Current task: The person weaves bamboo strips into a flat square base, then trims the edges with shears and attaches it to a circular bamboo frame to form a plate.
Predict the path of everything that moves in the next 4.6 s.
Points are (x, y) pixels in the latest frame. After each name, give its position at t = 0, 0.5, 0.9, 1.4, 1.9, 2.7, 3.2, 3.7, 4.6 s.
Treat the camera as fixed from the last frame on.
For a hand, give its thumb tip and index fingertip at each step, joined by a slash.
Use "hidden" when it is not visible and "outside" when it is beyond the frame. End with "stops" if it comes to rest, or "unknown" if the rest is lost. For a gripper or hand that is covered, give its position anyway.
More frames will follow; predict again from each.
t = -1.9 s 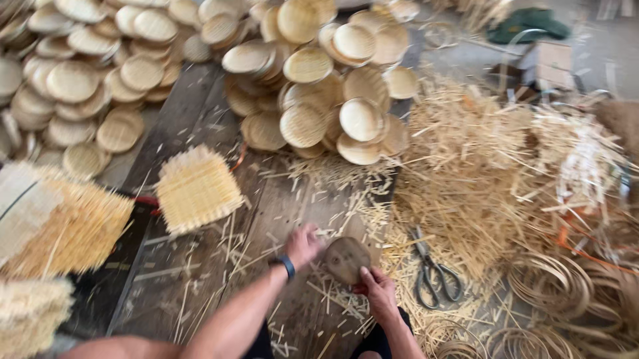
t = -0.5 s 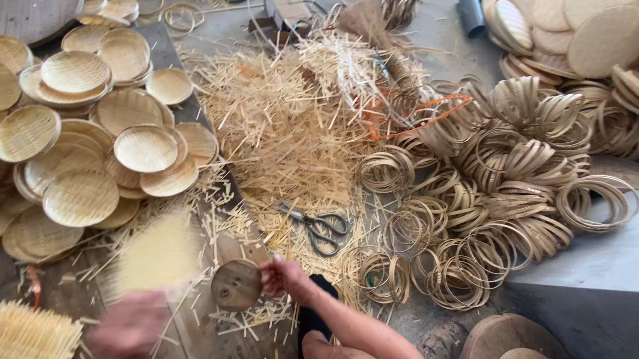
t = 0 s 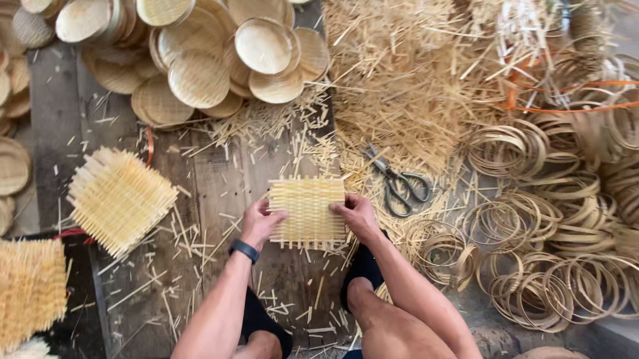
woven bamboo mat: (308, 210) (305, 213) (307, 209) (327, 212) stops
bamboo ring frame: hidden hidden hidden hidden (412, 226) (356, 301) (325, 221) (316, 232) (320, 217)
left hand: (283, 211)/(270, 198) (287, 220)/(282, 211) (287, 216)/(280, 204) (264, 190)/(242, 179) (393, 242)/(410, 230) (314, 200)/(327, 254) (294, 195)/(308, 223) (293, 204)/(292, 220) (287, 194)/(294, 207)
right hand: (332, 206)/(331, 202) (328, 207)/(332, 202) (364, 200)/(367, 195) (466, 216)/(466, 219) (442, 198)/(440, 195) (339, 263)/(334, 250) (332, 211)/(327, 200) (341, 197)/(345, 218) (342, 199)/(339, 208)

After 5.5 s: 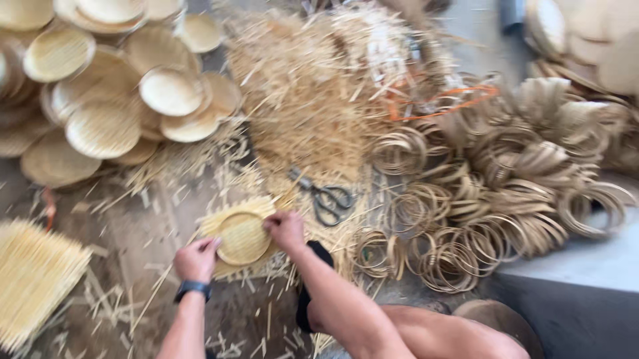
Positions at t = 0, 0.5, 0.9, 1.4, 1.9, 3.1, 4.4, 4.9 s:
woven bamboo mat: (241, 237) (241, 237) (241, 237) (241, 237) (241, 237) (247, 237) (237, 243) (236, 253)
bamboo ring frame: (243, 238) (240, 233) (242, 237) (244, 230) (242, 233) (246, 236) (235, 242) (234, 257)
left hand: (218, 241)/(211, 239) (213, 233)/(208, 233) (220, 236)/(212, 234) (219, 228)/(212, 232) (226, 224)/(219, 217) (242, 209)/(240, 215) (232, 237)/(218, 231) (244, 285)/(238, 268)
right hand: (266, 224)/(267, 220) (263, 224)/(264, 220) (264, 225)/(267, 222) (265, 218)/(267, 213) (263, 223)/(267, 227) (259, 215)/(264, 220) (303, 205)/(305, 205) (325, 242)/(329, 231)

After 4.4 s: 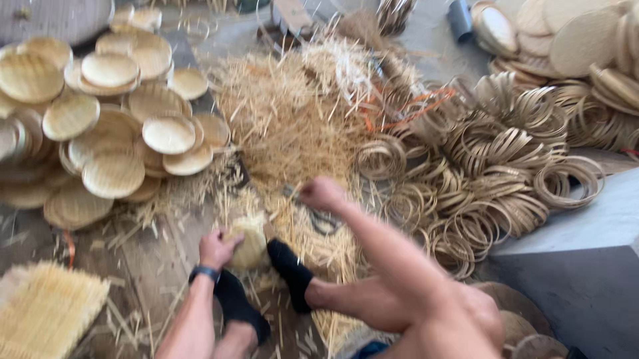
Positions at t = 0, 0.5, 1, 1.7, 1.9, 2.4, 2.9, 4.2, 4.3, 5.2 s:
round wooden mold with block handle: hidden (245, 255) (237, 255) (239, 256) (240, 256) (243, 258) (246, 261) (245, 271) (244, 272) (245, 276)
woven bamboo mat: (247, 241) (244, 246) (231, 246) (229, 246) (230, 245) (235, 249) (238, 253) (237, 262) (236, 264) (238, 268)
bamboo ring frame: (247, 242) (246, 254) (239, 256) (241, 257) (243, 257) (246, 260) (248, 263) (247, 273) (246, 274) (247, 278)
metal shears: (318, 212) (318, 212) (320, 229) (288, 247) (287, 243) (279, 242) (274, 241) (271, 247) stops
left hand: (243, 237)/(231, 235) (258, 278)/(250, 263) (259, 260)/(236, 245) (258, 264)/(240, 248) (259, 265)/(242, 248) (256, 272)/(249, 248) (258, 274)/(252, 252) (254, 286)/(247, 264) (251, 287)/(247, 263) (250, 288)/(256, 265)
right hand: (302, 197)/(303, 197) (331, 231)/(334, 220) (330, 243)/(335, 235) (306, 251)/(312, 242) (298, 249)/(305, 235) (294, 248)/(302, 231) (293, 244)/(298, 230) (294, 252)/(300, 235) (300, 248)/(306, 237) (296, 250)/(301, 237)

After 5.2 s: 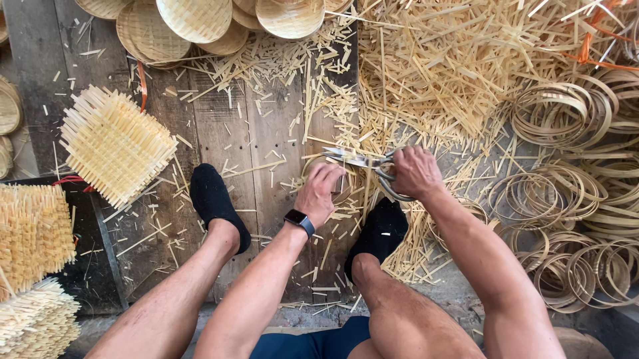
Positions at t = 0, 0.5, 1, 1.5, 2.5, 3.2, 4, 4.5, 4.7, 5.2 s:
round wooden mold with block handle: (327, 177) (329, 173) (352, 178) stops
bamboo ring frame: (327, 177) (329, 173) (333, 179) (336, 181) (334, 178) (338, 173) (342, 174) (354, 161) (359, 157) (358, 155)
metal shears: (373, 165) (403, 147) (444, 135) stops
left hand: (326, 187)/(342, 169) (344, 193)/(346, 166) (322, 171)/(312, 157) (321, 182)/(304, 173) (325, 174)/(310, 163) (326, 172)/(317, 153) (331, 169)/(326, 147) (346, 156)/(342, 131) (349, 153)/(344, 127) (348, 150)/(343, 127)
right hand: (389, 171)/(402, 158) (412, 163)/(428, 156) (352, 172)/(360, 166) (353, 172)/(361, 170) (354, 166)/(359, 165) (356, 169)/(358, 165) (355, 170)/(357, 163) (370, 155)/(370, 136) (374, 151)/(378, 137) (375, 148)/(379, 136)

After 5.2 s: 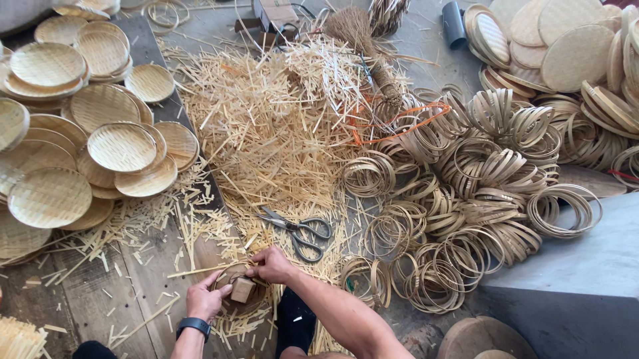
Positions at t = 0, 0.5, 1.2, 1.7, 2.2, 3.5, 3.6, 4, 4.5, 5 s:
round wooden mold with block handle: (241, 288) (229, 284) (217, 290) (228, 291) (225, 289) (219, 295) (212, 280) (210, 267) (204, 264) (199, 299)
bamboo ring frame: (240, 287) (230, 282) (219, 286) (227, 277) (224, 270) (218, 290) (213, 278) (222, 272) (217, 271) (211, 304)
metal shears: (299, 231) (299, 231) (299, 231) (299, 231) (299, 231) (299, 231) (299, 231) (299, 231) (299, 231) (285, 248)
left hand: (230, 288)/(218, 271) (223, 300)/(226, 293) (219, 302)/(213, 289) (218, 275)/(211, 265) (219, 271)/(203, 258) (187, 278)/(189, 281) (182, 278)/(186, 277) (195, 282)/(193, 267) (195, 287)/(188, 277) (191, 310)/(187, 303)
right hand: (247, 273)/(248, 263) (252, 275)/(256, 276) (258, 262)/(261, 260) (237, 284)/(240, 274) (237, 271)/(242, 274) (231, 309)/(238, 255) (231, 294)/(240, 250) (247, 256)/(241, 247) (250, 259)/(243, 251) (304, 265)/(306, 235)

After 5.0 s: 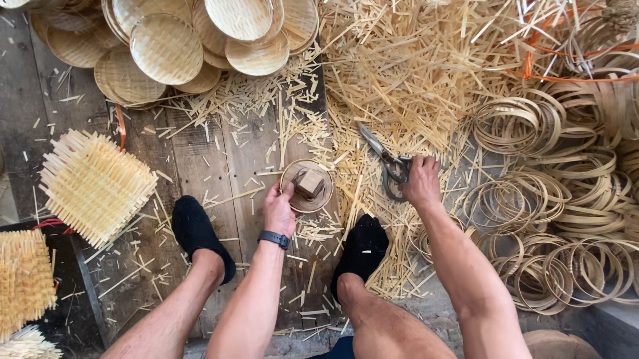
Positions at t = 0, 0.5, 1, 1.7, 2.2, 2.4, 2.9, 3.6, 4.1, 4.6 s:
round wooden mold with block handle: (307, 185) (306, 191) (307, 191) (323, 206) (317, 199) (317, 198) (313, 198) (341, 203) (312, 201) (301, 191)
bamboo ring frame: (307, 185) (306, 191) (307, 191) (322, 204) (317, 199) (317, 198) (312, 197) (254, 173) hidden hidden
metal shears: (390, 164) (391, 192) (355, 180) (389, 163) stops
left hand: (290, 184)/(288, 175) (291, 189)/(288, 182) (291, 189)/(289, 183) (306, 189)/(305, 183) (301, 176)/(299, 175) (297, 179)/(296, 176) (298, 186)/(295, 182) (226, 146)/(238, 151) (294, 190)/(302, 201) (150, 198)/(124, 173)
right hand: (401, 189)/(418, 160) (385, 204)/(396, 203) (363, 186)/(380, 176) (337, 194)/(337, 187) (338, 188)/(338, 189) (338, 194)/(339, 196) (332, 195)/(337, 193) (353, 205)/(353, 198) (332, 199)/(321, 193) (322, 197)/(317, 198)

